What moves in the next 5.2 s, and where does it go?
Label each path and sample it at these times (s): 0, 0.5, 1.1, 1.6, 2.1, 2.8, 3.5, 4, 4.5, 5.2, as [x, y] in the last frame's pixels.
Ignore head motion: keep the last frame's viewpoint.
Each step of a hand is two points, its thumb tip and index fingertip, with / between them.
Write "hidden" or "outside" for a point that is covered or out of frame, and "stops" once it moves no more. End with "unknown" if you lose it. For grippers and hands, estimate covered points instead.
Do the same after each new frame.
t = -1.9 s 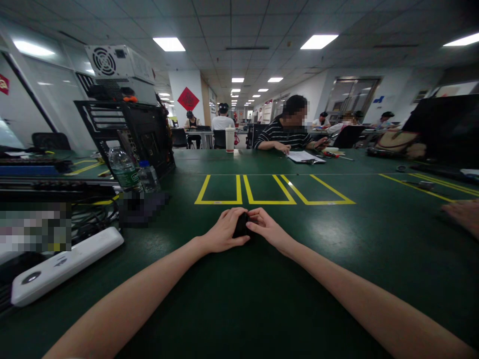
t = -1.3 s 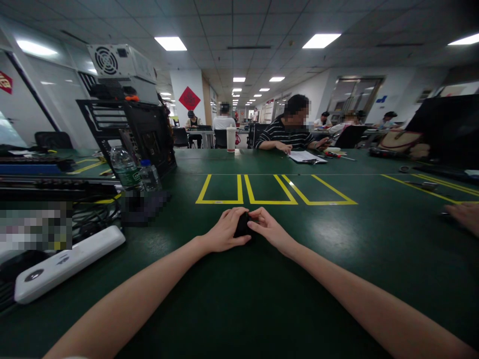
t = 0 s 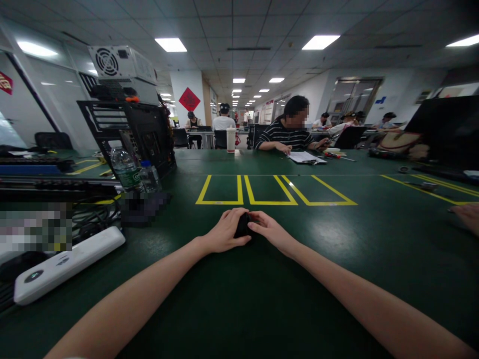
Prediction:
black computer mouse: [243, 224] [244, 224] [244, 224] [244, 223] [243, 223] [244, 222] [252, 222] [186, 259] [103, 292] [138, 256]
left hand: [250, 239]/[253, 213] [250, 238]/[253, 213] [250, 240]/[252, 212] [249, 237]/[252, 213] [248, 237]/[252, 213] [249, 234]/[249, 209] [255, 235]/[250, 212] [193, 269]/[199, 241] [115, 294]/[121, 268] [149, 260]/[150, 244]
right hand: [251, 224]/[248, 216] [251, 224]/[249, 217] [251, 223]/[249, 216] [251, 225]/[250, 217] [250, 230]/[249, 217] [256, 221]/[251, 212] [256, 235]/[253, 216] [184, 256]/[194, 235] [170, 261]/[173, 251] [268, 219]/[265, 222]

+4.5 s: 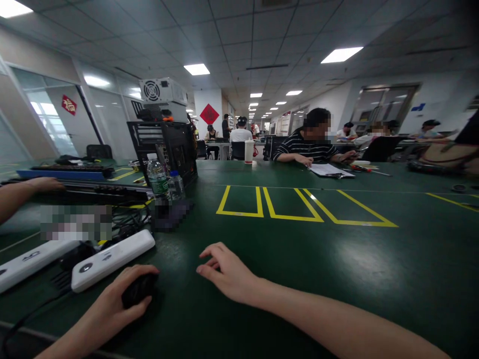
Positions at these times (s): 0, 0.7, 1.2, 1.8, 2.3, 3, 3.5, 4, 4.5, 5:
black computer mouse: [140, 290] [169, 260] [266, 229] [268, 241] stops
left hand: [149, 294]/[155, 269] [179, 265]/[179, 249] [275, 239]/[272, 224] [275, 258]/[276, 228] [276, 258]/[277, 229] stops
right hand: [201, 268]/[202, 258] [294, 236]/[289, 238] [271, 225]/[268, 223] [276, 245]/[273, 235] [276, 247]/[273, 237] [277, 243]/[273, 236] [277, 244]/[275, 237] stops

